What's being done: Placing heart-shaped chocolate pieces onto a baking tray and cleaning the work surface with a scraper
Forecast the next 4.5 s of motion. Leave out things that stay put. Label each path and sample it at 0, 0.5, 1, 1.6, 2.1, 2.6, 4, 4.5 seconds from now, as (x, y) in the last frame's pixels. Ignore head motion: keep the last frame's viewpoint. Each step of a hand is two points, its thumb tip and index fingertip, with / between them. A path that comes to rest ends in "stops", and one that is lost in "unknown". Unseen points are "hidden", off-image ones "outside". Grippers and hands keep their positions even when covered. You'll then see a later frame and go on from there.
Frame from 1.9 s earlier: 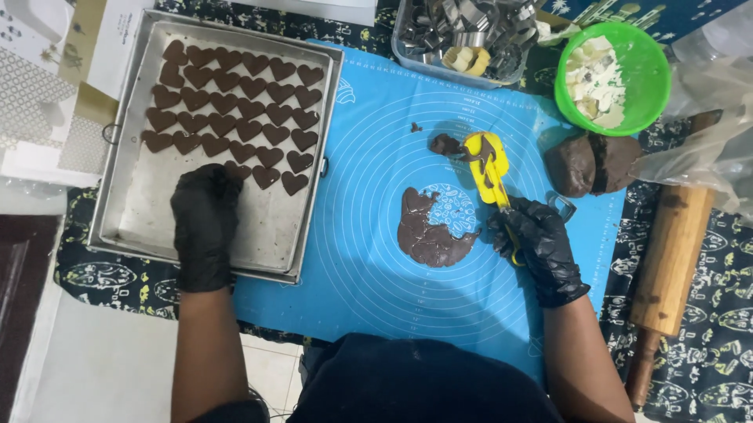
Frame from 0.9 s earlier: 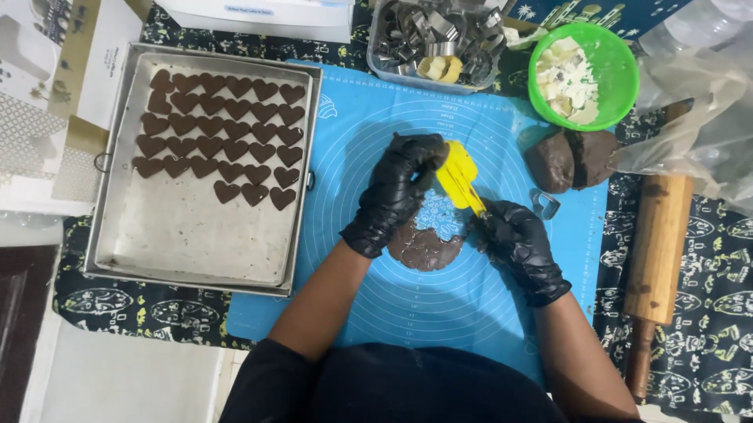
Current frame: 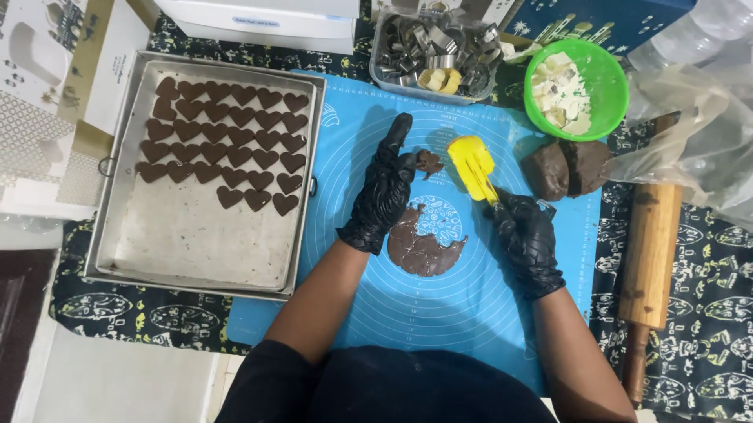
yellow spatula: (481, 183) (479, 184) (479, 185) (479, 184) (480, 176) (477, 185) (415, 191) (420, 201)
left hand: (425, 163)/(426, 131) (424, 165)/(420, 133) (424, 164)/(415, 131) (424, 176)/(413, 180) (415, 162)/(407, 162) (399, 150)/(396, 135) (351, 176)/(354, 145) (363, 177)/(352, 148)
right hand: (492, 205)/(487, 197) (491, 205)/(493, 194) (492, 206)/(492, 195) (494, 203)/(493, 195) (483, 200)/(485, 192) (484, 206)/(495, 198) (434, 210)/(436, 191) (441, 220)/(441, 202)

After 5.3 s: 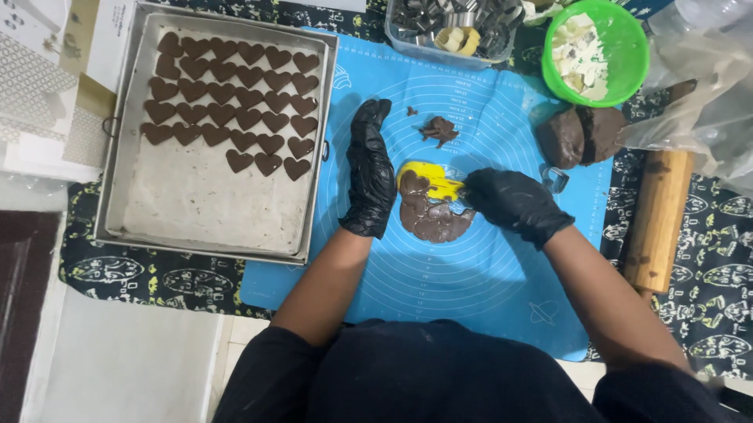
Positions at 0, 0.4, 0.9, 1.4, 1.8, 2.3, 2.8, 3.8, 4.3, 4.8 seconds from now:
yellow spatula: (447, 187) (462, 165) (461, 145) (479, 145) (467, 159) (464, 162) (462, 163) (496, 135) stops
chocolate dough heart: (414, 183) (434, 147) (433, 134) (460, 119) (452, 131) (442, 146) (439, 152) (217, 159) stops
left hand: (402, 132)/(377, 106) (410, 146)/(401, 116) (402, 145)/(411, 124) (417, 141)/(416, 123) (445, 152)/(449, 116) (436, 149)/(442, 123) (438, 154)/(434, 142) (217, 159)/(182, 143) (212, 153)/(192, 144) (200, 150)/(192, 154)
right hand: (462, 200)/(464, 179) (483, 187)/(480, 167) (480, 154)/(493, 157) (492, 166)/(500, 162) (479, 178)/(490, 165) (476, 179)/(485, 165) (476, 187)/(486, 161) (507, 148)/(515, 141) stops

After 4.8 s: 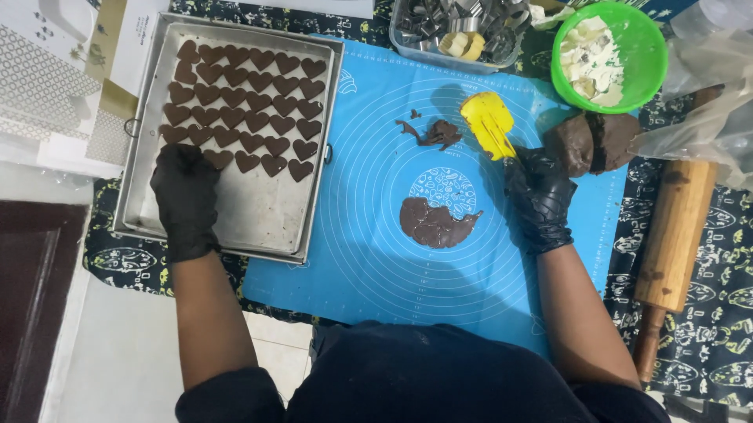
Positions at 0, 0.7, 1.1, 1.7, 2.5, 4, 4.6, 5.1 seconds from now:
yellow spatula: (497, 141) (496, 138) (622, 128) (487, 166) (498, 175) (472, 188) (479, 152) (502, 156)
left hand: (208, 151)/(200, 155) (220, 157)/(210, 159) (232, 153)/(216, 137) (468, 223)/(482, 175) (459, 183)/(444, 125) (373, 131)/(430, 136) (405, 137)/(433, 110) (414, 134)/(416, 96)
right hand: (508, 154)/(520, 149) (508, 153)/(518, 147) (629, 169)/(648, 163) (494, 203)/(493, 183) (504, 213)/(513, 194) (480, 203)/(482, 197) (486, 172)/(496, 165) (521, 178)/(528, 165)

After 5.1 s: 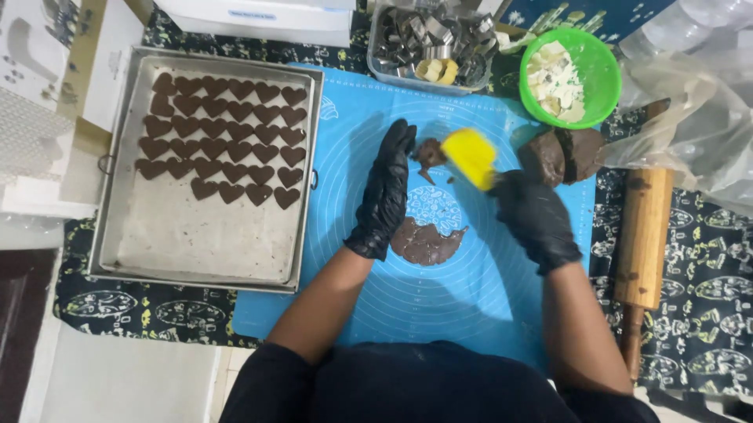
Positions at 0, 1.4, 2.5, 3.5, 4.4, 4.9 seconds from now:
yellow spatula: (482, 173) (578, 143) (482, 178) (472, 178) (513, 175) (494, 186)
left hand: (398, 156)/(398, 121) (425, 166)/(416, 134) (434, 181)/(412, 138) (425, 174)/(416, 140) (494, 209)/(483, 153) (481, 203)/(487, 152)
right hand: (502, 192)/(507, 180) (598, 155)/(596, 152) (495, 183)/(501, 184) (484, 189)/(497, 195) (504, 194)/(501, 189) (503, 203)/(497, 197)

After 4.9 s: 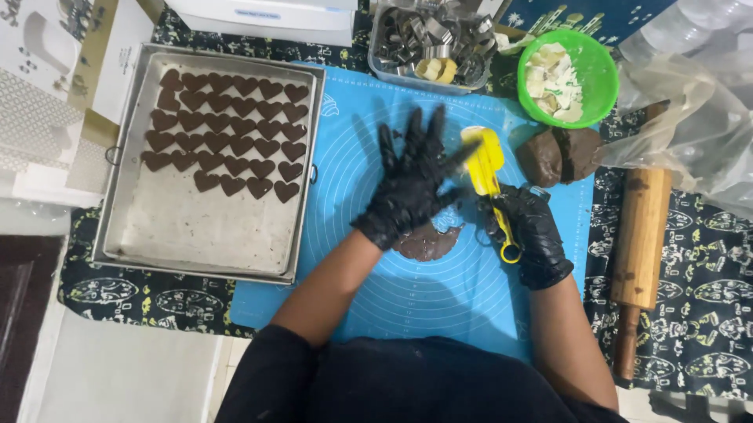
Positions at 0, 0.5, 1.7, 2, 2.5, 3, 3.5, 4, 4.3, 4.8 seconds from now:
yellow spatula: (488, 182) (488, 188) (506, 188) (488, 231) (470, 217) (468, 249) (455, 233) (455, 256) (471, 245) (456, 208)
chocolate dough heart: hidden hidden hidden hidden hidden hidden hidden hidden (444, 220) (429, 183)
flat piece of chocolate dough: hidden hidden hidden hidden (441, 239) (441, 239) (441, 239) (442, 238) (458, 231) (443, 194)
left hand: (473, 197)/(479, 146) (466, 184)/(453, 123) (378, 162)/(374, 132) (368, 166)/(377, 150) (369, 168)/(377, 150) (375, 164)/(381, 143) (388, 160)/(390, 137) (406, 163)/(403, 136) (418, 165)/(413, 136) (422, 176)/(421, 149)
right hand: (496, 199)/(491, 193) (498, 202)/(487, 195) (508, 204)/(506, 209) (492, 262)/(498, 243) (471, 237)/(478, 235) (470, 278)/(483, 259) (454, 260)/(466, 253) (468, 275)/(462, 260) (487, 261)/(482, 253) (462, 234)/(467, 215)

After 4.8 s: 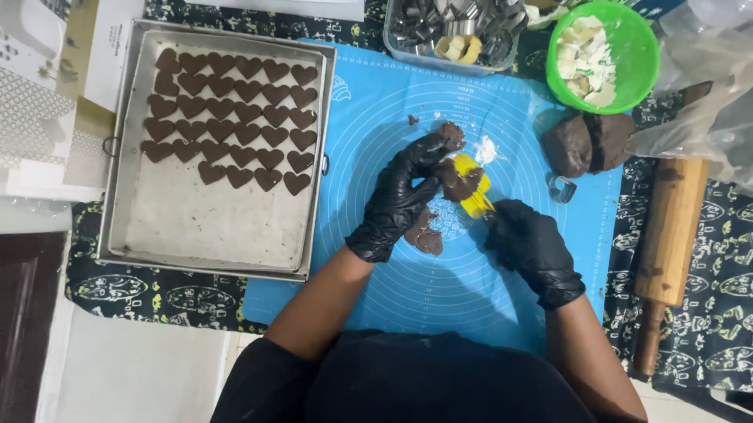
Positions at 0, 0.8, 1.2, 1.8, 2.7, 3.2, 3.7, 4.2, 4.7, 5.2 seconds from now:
chocolate dough heart: (451, 176) (439, 174) (433, 166) (386, 140) (255, 166) (183, 181) stops
flat piece of chocolate dough: (465, 187) (453, 185) stops
left hand: (445, 170)/(445, 142) (441, 169)/(433, 133) (424, 161)/(427, 148) (381, 149)/(370, 126) (180, 180)/(183, 132) (184, 177)/(160, 187) (195, 186)/(177, 167) (190, 179)/(171, 164) (189, 178)/(170, 165) (188, 171)/(166, 170)
right hand: (484, 230)/(488, 209) (489, 213)/(489, 213) (494, 217)/(491, 217) (493, 215)/(490, 215) (495, 215)/(490, 223) stops

